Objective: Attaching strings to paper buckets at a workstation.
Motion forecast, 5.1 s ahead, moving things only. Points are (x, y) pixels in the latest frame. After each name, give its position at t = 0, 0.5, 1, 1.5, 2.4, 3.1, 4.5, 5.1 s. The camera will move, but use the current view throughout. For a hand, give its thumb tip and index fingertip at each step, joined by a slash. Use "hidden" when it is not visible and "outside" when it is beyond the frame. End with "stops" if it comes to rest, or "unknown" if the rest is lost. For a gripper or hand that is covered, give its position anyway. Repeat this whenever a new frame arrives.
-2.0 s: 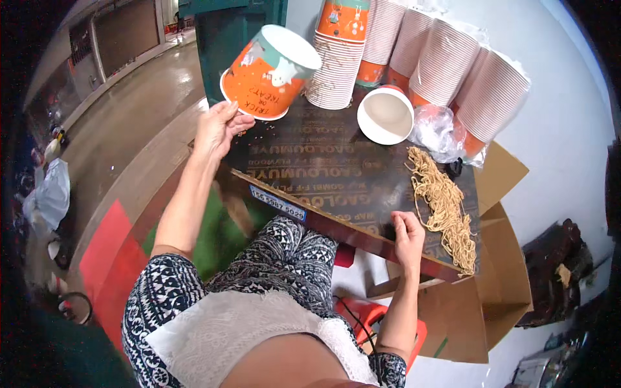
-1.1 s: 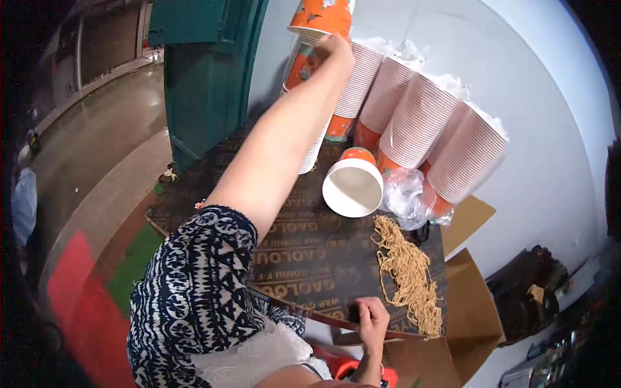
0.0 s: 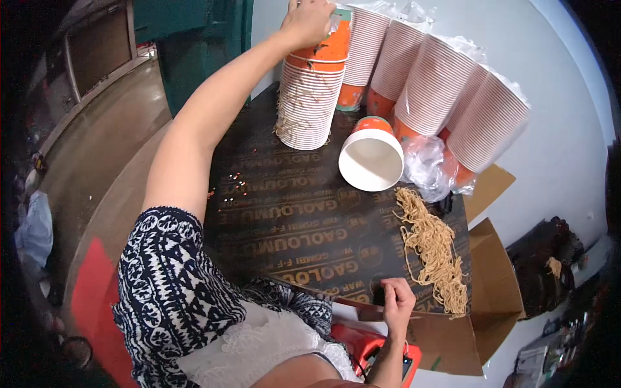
orange Halloween paper bucket: (371, 159) (371, 159) (366, 155) (371, 156) (339, 181) (320, 188) (360, 191) (360, 191)
short stack of nested orange buckets: (373, 126) (373, 126) (373, 126) (377, 122) (364, 136) stops
piece of tan string: hidden hidden hidden hidden hidden (410, 204) (305, 198) (341, 266)
left hand: (328, 23)/(329, 11) (336, 106)/(329, 103) (336, 157)/(330, 153) (343, 160)/(339, 158) (310, 156)/(312, 150) (286, 203)/(274, 196) (224, 151)/(235, 157) (327, 282)/(323, 279)
right hand: (388, 285)/(384, 283) (384, 277)/(379, 275) (389, 193)/(402, 181) (381, 195)/(398, 176) (419, 187)/(403, 192) (404, 215)/(408, 210) (395, 247)/(393, 249) (342, 287)/(332, 286)

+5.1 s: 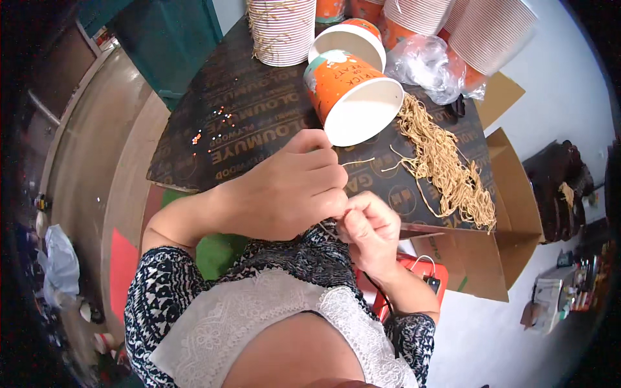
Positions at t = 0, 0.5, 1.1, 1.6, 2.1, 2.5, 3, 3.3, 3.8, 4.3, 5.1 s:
orange Halloween paper bucket: (353, 98) (350, 101) (304, 123) (303, 128) (302, 128) (300, 129) (298, 133) (300, 132) (300, 132) (300, 132) (309, 121)
piece of tan string: (345, 189) (358, 214) (345, 171) (331, 169) (329, 166) (323, 167) (326, 178) (334, 182) (336, 178) (335, 168) (332, 150)
left hand: (332, 212)/(327, 209) (312, 129)/(311, 124) (309, 164)/(305, 159) (307, 146)/(317, 145) (318, 166)/(324, 162) (311, 146)/(304, 151) (324, 153)/(319, 159) (331, 167)/(327, 166) (334, 162)/(327, 161) (328, 163)/(327, 156) (319, 150)/(320, 146)
right hand: (350, 215)/(339, 214) (398, 316)/(391, 316) (345, 177)/(349, 184) (329, 174)/(337, 182) (326, 171)/(335, 180) (324, 182)/(329, 181) (333, 187)/(331, 189) (341, 153)/(341, 153) (344, 163)/(345, 152) (348, 154)/(347, 144) (339, 155)/(340, 151)

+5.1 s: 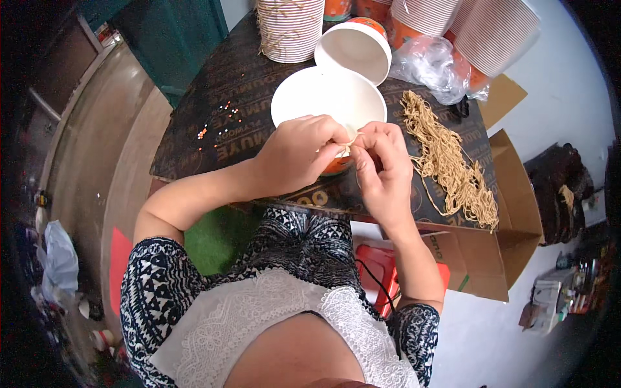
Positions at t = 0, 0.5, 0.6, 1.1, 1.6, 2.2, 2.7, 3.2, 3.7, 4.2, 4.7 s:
orange Halloween paper bucket: (328, 113) (326, 108) (323, 108) (323, 109) (324, 108) (325, 109) (326, 112) (328, 109) (309, 104) (314, 104) (314, 104)
piece of tan string: (349, 145) (346, 144) (347, 140) (344, 146) (343, 146) (343, 147) (339, 148) (356, 160) (392, 143) (396, 119) (380, 132)
left hand: (336, 145)/(337, 140) (336, 129)/(331, 130) (336, 125)/(330, 125) (328, 142)/(326, 141) (337, 148)/(329, 144) (327, 140)/(329, 140) (326, 135)/(328, 135) (321, 116)/(326, 116) (273, 125)/(272, 117) (360, 164)/(382, 149) (351, 209)/(346, 207)
right hand: (356, 151)/(357, 146) (345, 179)/(348, 169) (348, 176)/(349, 165) (352, 146)/(350, 149) (349, 142)/(340, 150) (357, 147)/(345, 146) (345, 162)/(347, 158) (374, 186)/(372, 185) (426, 191)/(418, 194) (440, 153)/(424, 158) (401, 172)/(393, 161)

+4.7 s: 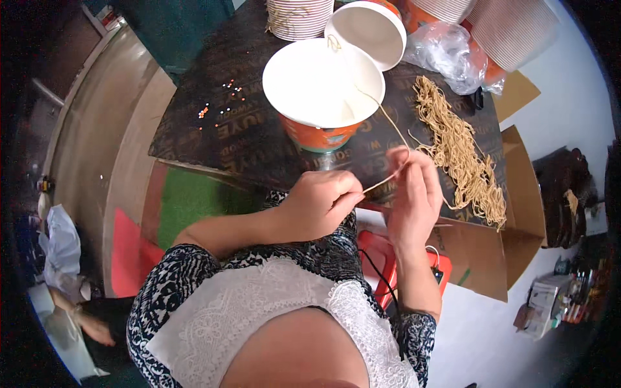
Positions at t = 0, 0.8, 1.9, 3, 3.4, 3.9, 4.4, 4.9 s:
orange Halloween paper bucket: (323, 94) (323, 103) (324, 112) (315, 111) (319, 109) stops
piece of tan string: (391, 122) (373, 114) (375, 106) (370, 114) (360, 102) (364, 121) (365, 118) (360, 122)
left hand: (358, 199)/(353, 197) (293, 121)/(297, 106) (335, 135)/(344, 128) (346, 124)/(345, 132) (356, 138)/(357, 137) (358, 137)/(354, 137) (357, 138)/(357, 129) (354, 131)/(352, 121)
right hand: (410, 166)/(403, 153) (374, 173)/(377, 174) (357, 155)/(361, 156) (354, 153)/(356, 148) (376, 126)/(371, 113) (371, 130)/(374, 121) (373, 129)/(371, 123) (365, 133)/(364, 126)

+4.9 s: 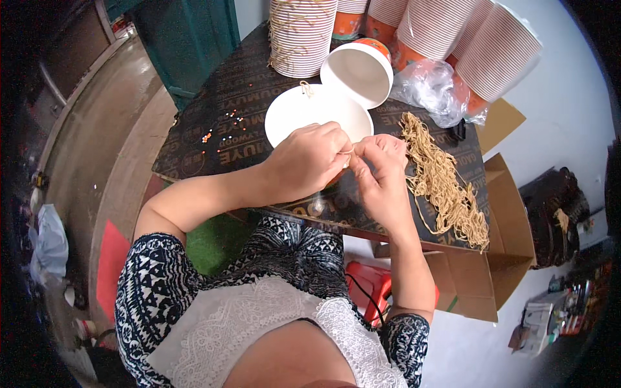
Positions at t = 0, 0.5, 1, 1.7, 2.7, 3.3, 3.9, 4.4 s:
orange Halloween paper bucket: (319, 129) (319, 129) (319, 129) (319, 129) (324, 135) (324, 135) (328, 138) (346, 137)
piece of tan string: (349, 151) (345, 165) (346, 163) (346, 162) (342, 135) (347, 153) (352, 170) (367, 135)
left hand: (343, 159)/(342, 149) (335, 151)/(331, 156) (337, 151)/(335, 154) (338, 146)/(333, 150) (334, 171)/(333, 169) (341, 164)/(341, 161) (330, 164)/(332, 165) (306, 114)/(291, 108)
right hand: (354, 161)/(353, 155) (358, 192)/(358, 184) (353, 177)/(350, 177) (354, 181)/(353, 184) (356, 165)/(359, 165) (349, 178)/(349, 175) (373, 173)/(370, 176) (360, 189)/(360, 186)

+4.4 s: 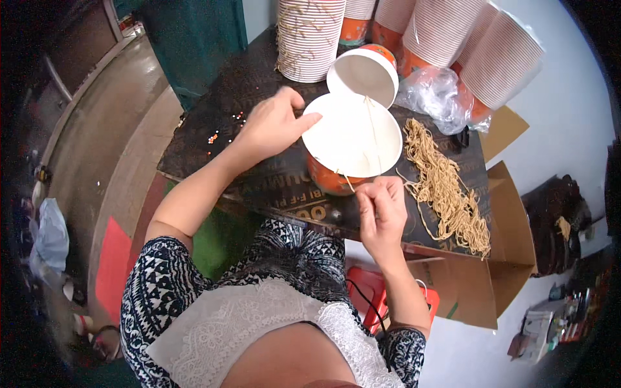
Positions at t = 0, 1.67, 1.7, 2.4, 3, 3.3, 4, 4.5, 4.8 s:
orange Halloween paper bucket: (350, 143) outside outside outside hidden hidden hidden hidden hidden
orange Halloween paper bucket: (363, 76) (363, 76) (363, 76) (363, 76) (360, 85) (359, 92) (332, 129) (336, 121) (336, 121)
piece of tan string: hidden hidden hidden hidden hidden hidden (400, 177) (371, 192) (381, 196)
left hand: (311, 118)/(296, 112) outside outside outside (354, 56)/(363, 52) (350, 69)/(374, 61) (290, 104)/(296, 103) (347, 186)/(341, 191) (373, 197)/(364, 202)
right hand: (363, 194)/(362, 191) (391, 218)/(389, 216) (391, 218)/(389, 216) (388, 212)/(389, 213) (391, 212)/(393, 215) (391, 213)/(393, 216) (398, 195)/(397, 188) (373, 191)/(378, 191) (379, 199)/(384, 196)

